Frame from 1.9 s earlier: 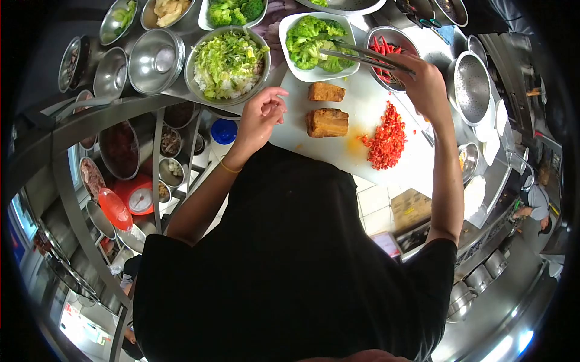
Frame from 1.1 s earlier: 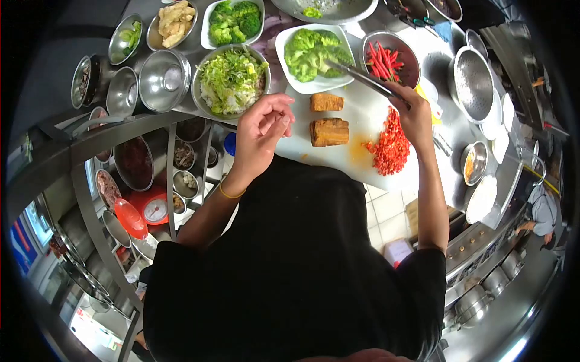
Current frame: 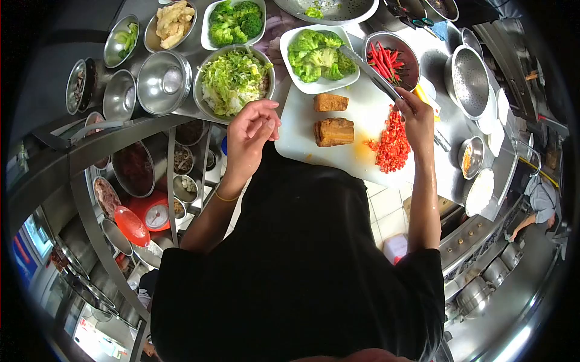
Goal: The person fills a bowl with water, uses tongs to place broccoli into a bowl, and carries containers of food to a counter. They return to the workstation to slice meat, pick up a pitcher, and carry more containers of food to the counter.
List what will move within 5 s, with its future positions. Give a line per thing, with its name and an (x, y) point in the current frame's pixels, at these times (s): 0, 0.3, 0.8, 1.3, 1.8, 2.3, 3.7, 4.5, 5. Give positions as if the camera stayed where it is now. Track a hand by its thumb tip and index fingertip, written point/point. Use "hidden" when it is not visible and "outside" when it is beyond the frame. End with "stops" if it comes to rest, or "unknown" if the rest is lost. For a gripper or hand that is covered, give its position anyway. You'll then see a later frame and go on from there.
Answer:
metal tongs: (373, 75) (362, 77) (407, 78) (458, 112) (379, 80) (371, 98) (377, 10) outside (377, 76)
pale broccoli floret: hidden (343, 61) (360, 40) (416, 52) (341, 48) (334, 75) hidden hidden hidden
round broccoli floret: hidden hidden outside outside outside outside outside outside (339, 64)
left hand: (274, 119)/(276, 103) (274, 121)/(278, 106) (268, 119)/(269, 104) (280, 119)/(283, 104) (268, 120)/(270, 107) (264, 122)/(265, 110) (266, 120)/(268, 110) (265, 119)/(269, 108) (277, 122)/(282, 111)
right hand: (397, 99)/(394, 87) (386, 99)/(386, 91) (435, 119)/(431, 103) (470, 158)/(464, 135) (397, 111)/(397, 99) (403, 122)/(401, 105) (413, 25)/(407, 10) outside (407, 97)/(402, 79)

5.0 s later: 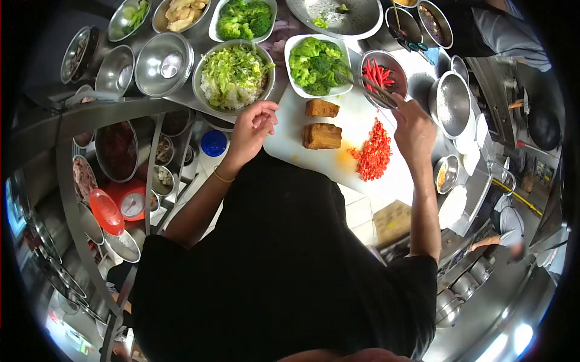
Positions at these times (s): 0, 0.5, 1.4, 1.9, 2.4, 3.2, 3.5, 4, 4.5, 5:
metal tongs: (372, 89) (350, 81) (360, 73) (343, 20) (305, 1) (224, 5) outside (464, 164) (470, 220) (477, 241)
round broccoli floret: (337, 74) (317, 70) hidden hidden hidden hidden hidden hidden hidden hidden
small broccoli floret: (320, 23) (320, 23) (320, 23) (317, 18) outside hidden hidden hidden hidden hidden
leafy broccoli scrap: hidden hidden hidden hidden hidden hidden (254, 0) (490, 183) (482, 211) (494, 233)
left hand: (272, 119)/(278, 109) (296, 104)/(288, 80) (300, 90)/(292, 72) (301, 93)/(291, 72) (301, 92)/(293, 73) (300, 92)/(295, 75) (301, 94)/(297, 74) (303, 93)/(300, 81) (303, 133)/(286, 108) (456, 195)/(460, 180)
right hand: (396, 111)/(394, 94) (380, 92)/(375, 82) (388, 86)/(383, 73) (369, 25)/(360, 13) (346, 12)/(340, 0) outside outside (455, 164)/(467, 153) (472, 224)/(469, 212) (470, 248)/(471, 241)

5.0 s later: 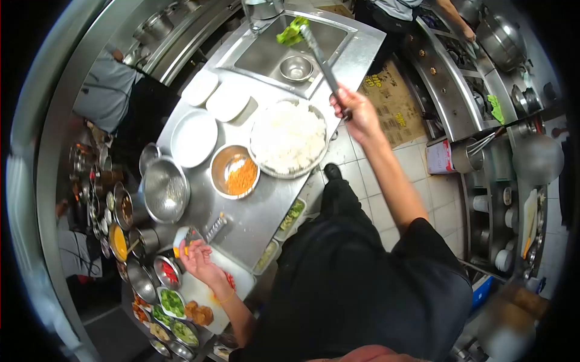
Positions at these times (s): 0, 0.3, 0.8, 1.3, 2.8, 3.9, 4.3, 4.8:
metal tongs: (324, 68) outside outside (330, 5) hidden hidden hidden hidden
white bowl of orange food: (142, 315) (142, 315) (142, 315) (142, 315) (142, 315) (128, 320) outside outside
white bowl of darker orange food: (141, 299) (141, 299) (141, 299) (141, 299) (141, 299) (126, 305) (146, 322) outside
leafy broccoli scrap: (292, 32) outside outside hidden hidden hidden hidden hidden
left hand: (195, 245)/(183, 238) (205, 193)/(191, 195) (219, 217)/(199, 222) (261, 262)/(244, 272) (155, 349)/(154, 348) (131, 333)/(133, 332) outside outside
right hand: (339, 89)/(332, 81) outside outside (338, 10)/(328, 15) (124, 296)/(125, 299) (116, 291)/(117, 291) (132, 302)/(133, 301) outside

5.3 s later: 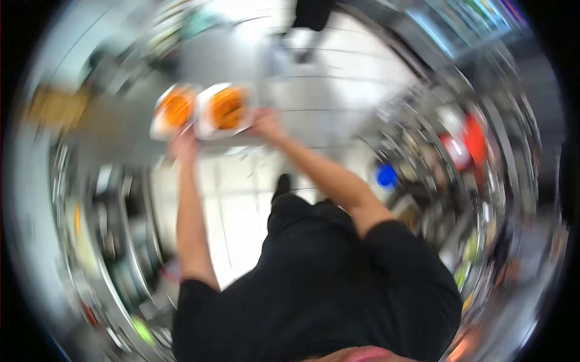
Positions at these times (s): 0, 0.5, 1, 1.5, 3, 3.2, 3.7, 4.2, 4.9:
white square bowl of light green broccoli: (458, 280) (458, 280) (458, 280) (458, 280) (484, 249) (487, 248) stops
white square bowl of dark green broccoli: (478, 252) (478, 252) (467, 252) (493, 234) (499, 229) stops
white bowl of orange food: (176, 110) (256, 120) hidden hidden hidden hidden hidden hidden hidden
white bowl of darker orange food: (226, 109) (282, 118) hidden hidden hidden hidden hidden hidden hidden
left hand: (186, 132)/(189, 128) (353, 168)/(353, 160) (397, 174)/(399, 170) (413, 183)/(409, 177) (485, 204)/(485, 201) (542, 252)/(547, 245) unknown
right hand: (252, 118)/(251, 114) (483, 252)/(484, 250) (473, 261)/(472, 257) (490, 243)/(489, 244) (484, 259)/(481, 259) (485, 259)/(484, 259) (489, 338)/(492, 339) unknown

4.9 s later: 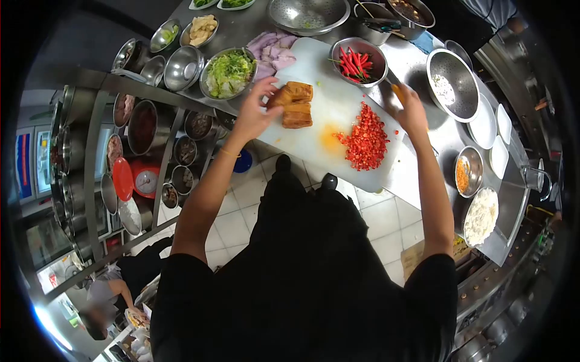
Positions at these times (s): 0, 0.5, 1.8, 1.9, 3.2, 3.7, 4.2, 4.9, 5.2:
long knife with orange handle: (395, 88) (305, 160) (301, 136) (304, 136) (291, 139) (289, 128) (307, 138) (368, 134) (365, 159)
block of browned pork belly: (280, 99) (221, 127) (290, 125) (290, 124) (293, 123) (293, 122) (298, 120) (293, 114) hidden
left hand: (278, 107)/(275, 80) (216, 126)/(217, 110) (279, 133)/(281, 109) (277, 134)/(278, 109) (280, 132)/(281, 117) (281, 133)/(281, 117) (293, 116)/(293, 106) (301, 117)/(298, 103) (294, 103)/(307, 86)
right hand: (401, 107)/(401, 86) (323, 191)/(329, 191) (313, 178)/(316, 167) (315, 179)/(320, 168) (305, 184)/(307, 171) (302, 166)/(306, 155) (320, 183)/(322, 166) (360, 182)/(367, 177) (357, 200)/(363, 194)

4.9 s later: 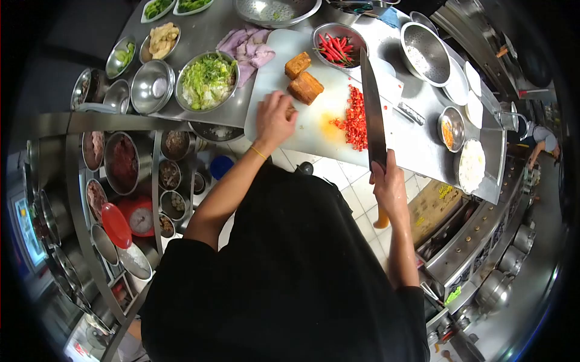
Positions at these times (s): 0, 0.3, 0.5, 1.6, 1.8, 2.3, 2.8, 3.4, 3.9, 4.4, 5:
long knife with orange handle: (373, 118) (372, 140) (368, 139) (313, 137) (318, 150) (320, 146) (305, 136) (336, 144) (332, 151) (323, 154) (316, 140)
block of browned pork belly: (287, 110) hidden hidden (266, 101) stops
block of browned pork belly: (309, 91) (309, 91) (311, 93) (309, 129) stops
left hand: (297, 112)/(293, 98) (290, 99)/(302, 80) (301, 92)/(326, 81) (300, 141)/(304, 121) (299, 142)/(304, 122) (296, 144)/(298, 124) (296, 141)/(299, 125) (308, 142)/(304, 112) (303, 125)/(299, 109) (300, 121)/(299, 112) (300, 121)/(300, 113)
right hand: (376, 163)/(380, 157) (374, 180)/(377, 173) (374, 183)/(378, 169) (333, 187)/(336, 169) (335, 195)/(337, 174) (340, 191)/(340, 177) (325, 179)/(326, 163) (349, 189)/(355, 173) (349, 195)/(352, 180) (342, 192)/(343, 179) (336, 181)/(338, 167)

